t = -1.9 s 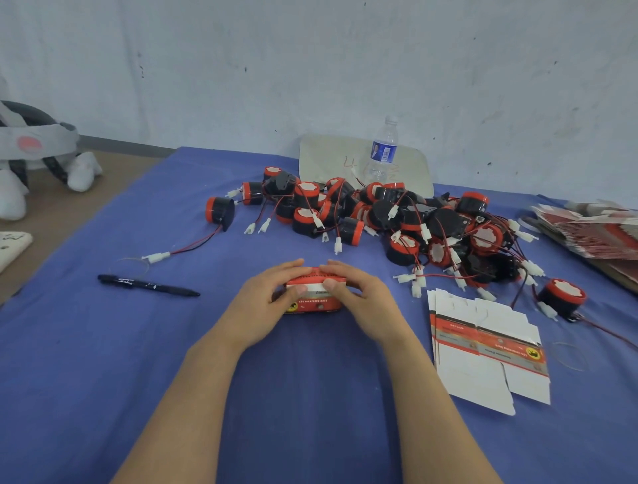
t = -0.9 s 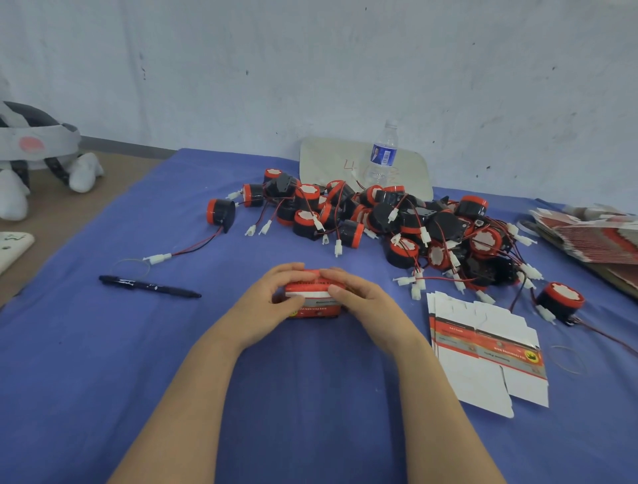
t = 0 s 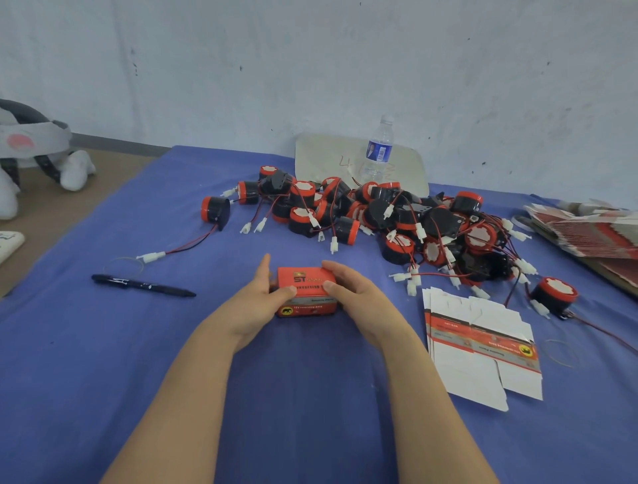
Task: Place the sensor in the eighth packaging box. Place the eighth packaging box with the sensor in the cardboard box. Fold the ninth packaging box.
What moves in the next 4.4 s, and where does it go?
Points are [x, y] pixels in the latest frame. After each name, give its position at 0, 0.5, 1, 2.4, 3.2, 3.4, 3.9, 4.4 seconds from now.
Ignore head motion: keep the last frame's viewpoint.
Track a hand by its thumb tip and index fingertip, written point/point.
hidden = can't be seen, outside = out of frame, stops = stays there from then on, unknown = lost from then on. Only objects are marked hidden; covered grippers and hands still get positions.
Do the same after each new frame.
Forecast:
red packaging box: [306, 291] [306, 290] outside hidden hidden hidden hidden hidden
red and black round sensor with wire: [215, 210] [215, 210] hidden [209, 201] [364, 274] stops
red and white folding packaging box: [482, 344] [482, 344] [482, 344] [482, 344] [482, 344] [482, 344] [461, 324] [431, 285]
stack of flat box blanks: [480, 348] [480, 348] [480, 348] [480, 348] [480, 348] [481, 352] [460, 355] [458, 334]
left hand: [296, 283]/[269, 250] [292, 278]/[263, 253] outside [197, 208]/[203, 216] [412, 271]/[415, 283] [447, 314]/[463, 326] [432, 288]/[422, 271] [391, 238]/[393, 231]
right hand: [324, 282]/[320, 262] [320, 283]/[309, 277] outside [202, 227]/[207, 199] [423, 296]/[411, 291] [481, 327]/[483, 325] [487, 307]/[517, 297] [467, 257]/[490, 232]

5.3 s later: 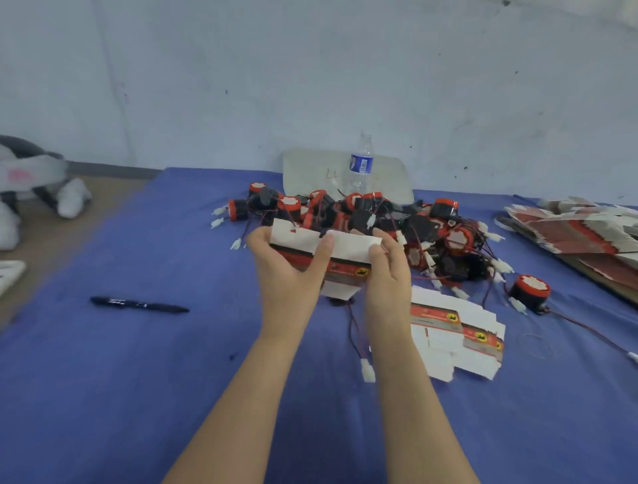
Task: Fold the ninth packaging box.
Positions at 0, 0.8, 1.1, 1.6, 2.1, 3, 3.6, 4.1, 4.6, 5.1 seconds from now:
red and white folding packaging box: [324, 259] [318, 260] [317, 271] [308, 296] [317, 284] [315, 302] [315, 306] [315, 305] [313, 306] [298, 278]
left hand: [334, 235]/[286, 228] [313, 275]/[285, 237] [297, 260]/[279, 240] [281, 259]/[279, 276] [292, 263]/[289, 267] [276, 258]/[294, 282] [288, 272]/[296, 257] [286, 275]/[298, 265] [287, 293]/[298, 265] [271, 280]/[274, 253]
right hand: [374, 245]/[368, 226] [332, 250]/[327, 235] [314, 256]/[317, 230] [301, 269]/[301, 273] [332, 251]/[310, 260] [321, 276]/[312, 274] [322, 292]/[306, 267] [320, 297]/[306, 266] [316, 299]/[309, 262] [311, 259]/[302, 252]

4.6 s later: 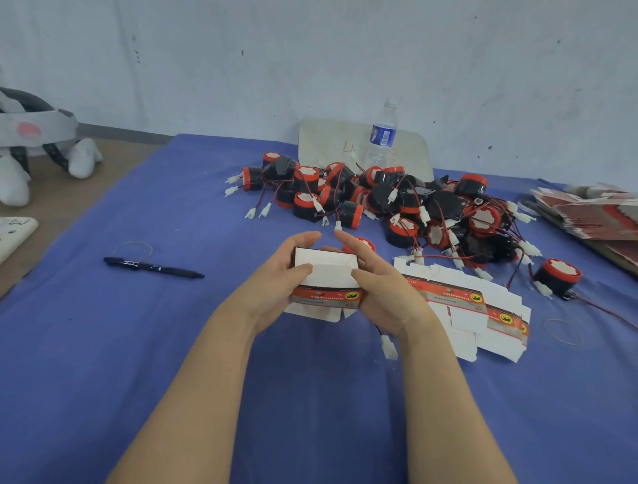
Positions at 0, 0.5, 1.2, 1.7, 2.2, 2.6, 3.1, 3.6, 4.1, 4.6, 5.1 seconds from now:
red and white folding packaging box: [326, 282] [311, 252] [314, 259] [317, 247] [307, 255] [319, 253] [315, 253] [309, 235] [320, 246] [308, 260] [303, 258]
left hand: [309, 263]/[322, 234] [293, 248]/[298, 219] [299, 257]/[312, 225] [298, 246]/[315, 244] [302, 240]/[281, 217] [312, 254]/[291, 223] [305, 252]/[285, 222] [295, 222]/[306, 229] [294, 237]/[305, 241] [270, 251]/[281, 233] [276, 244]/[274, 242]
right hand: [339, 270]/[332, 232] [338, 227]/[326, 221] [329, 266]/[327, 236] [333, 252]/[337, 226] [327, 241]/[324, 226] [328, 259]/[337, 231] [327, 254]/[335, 226] [331, 239]/[346, 200] [301, 261]/[298, 256] [324, 238]/[313, 231] [324, 236]/[332, 275]

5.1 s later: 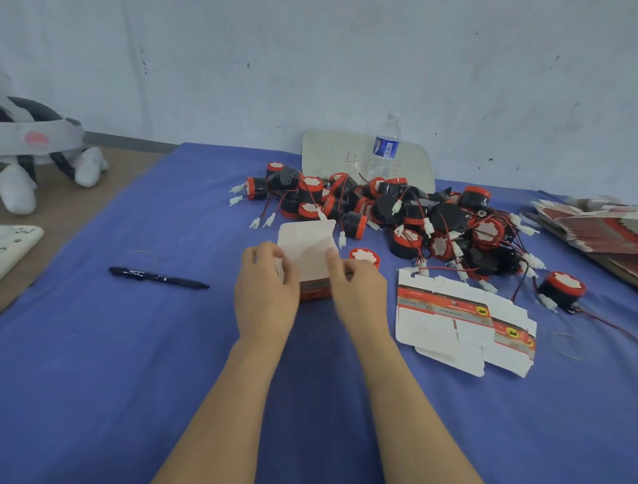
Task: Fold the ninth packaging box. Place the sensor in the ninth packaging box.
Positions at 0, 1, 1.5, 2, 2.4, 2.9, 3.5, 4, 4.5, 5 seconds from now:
red and black round sensor with wire: [364, 257] [364, 257] [364, 257] [364, 257] [364, 257] hidden hidden [362, 264] [339, 211] [300, 263]
red and white folding packaging box: [309, 269] [306, 282] [322, 291] [320, 293] [324, 284] [326, 293] [334, 273] [304, 271] [309, 275] [303, 276]
left hand: [282, 255]/[280, 253] [264, 260]/[272, 255] [304, 236]/[299, 279] [298, 247]/[295, 251] [299, 260]/[300, 259] [309, 251]/[315, 266] [285, 226]/[300, 236] [266, 265]/[255, 230] [271, 252]/[291, 262] [266, 246]/[295, 252]
right hand: [330, 248]/[338, 287] [337, 260]/[338, 288] [351, 233]/[341, 274] [344, 247]/[340, 268] [378, 239]/[356, 252] [352, 253]/[342, 241] [374, 252]/[361, 251] [346, 276]/[359, 252] [331, 234]/[356, 182] [286, 275]/[304, 238]

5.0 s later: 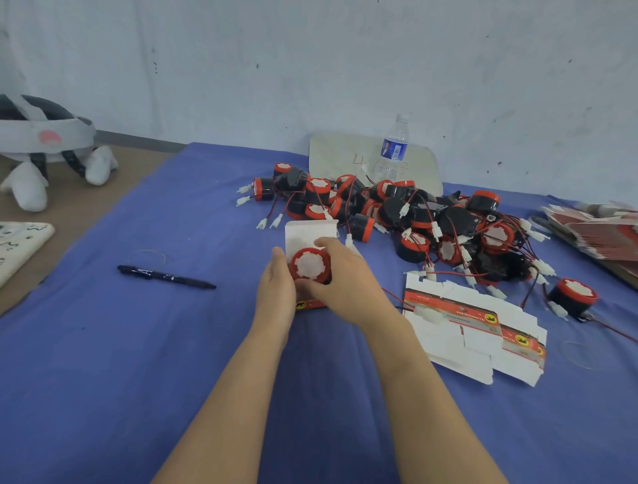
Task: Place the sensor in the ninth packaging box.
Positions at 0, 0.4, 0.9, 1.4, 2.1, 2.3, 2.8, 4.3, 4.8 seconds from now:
red and black round sensor with wire: [310, 266] [304, 276] [310, 276] [312, 276] [312, 277] [311, 276] [314, 275] [314, 290] hidden
left hand: [273, 247]/[301, 254] [302, 272]/[306, 262] [310, 268]/[296, 258] [313, 270]/[302, 257] [312, 271]/[300, 260] [327, 265]/[302, 258] [325, 268]/[300, 265] [332, 259]/[316, 260] [305, 272]/[269, 237]
right hand: [293, 277]/[311, 240] [311, 274]/[317, 272] [358, 260]/[364, 273] [331, 234]/[334, 226] [351, 255]/[358, 262] [344, 255]/[351, 263] [336, 263]/[327, 259] [343, 270]/[357, 253] [331, 272]/[333, 260]

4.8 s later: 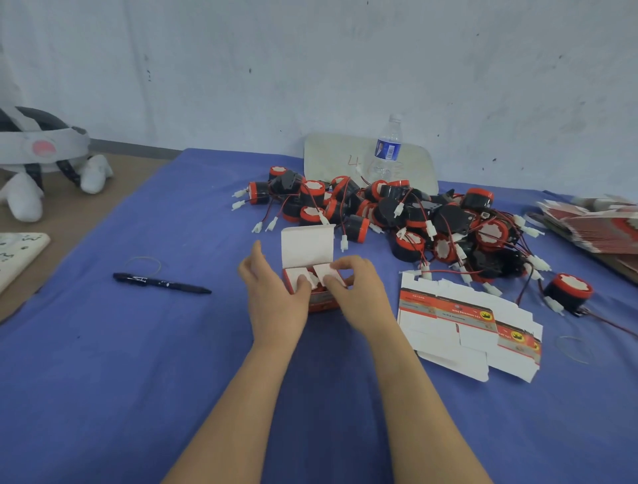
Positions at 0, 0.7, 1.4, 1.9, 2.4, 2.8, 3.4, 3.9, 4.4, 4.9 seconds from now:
red and white folding packaging box: [313, 278] [327, 293] [330, 295] [332, 296] [329, 291] [323, 290] [323, 287] stops
left hand: [299, 275]/[263, 241] [321, 285]/[323, 263] [328, 286]/[332, 265] [318, 276]/[336, 268] [315, 286]/[330, 262] [303, 289]/[312, 254] [304, 271]/[293, 245] [298, 271]/[287, 254] [295, 272]/[287, 256] [300, 271]/[300, 276]
right hand: [326, 274]/[328, 261] [332, 280]/[325, 263] [336, 286]/[330, 266] [344, 269]/[330, 264] [341, 273]/[340, 258] [336, 274]/[328, 260] [333, 278]/[332, 259] [326, 270]/[339, 255] [337, 273]/[339, 255] [338, 270]/[346, 259]

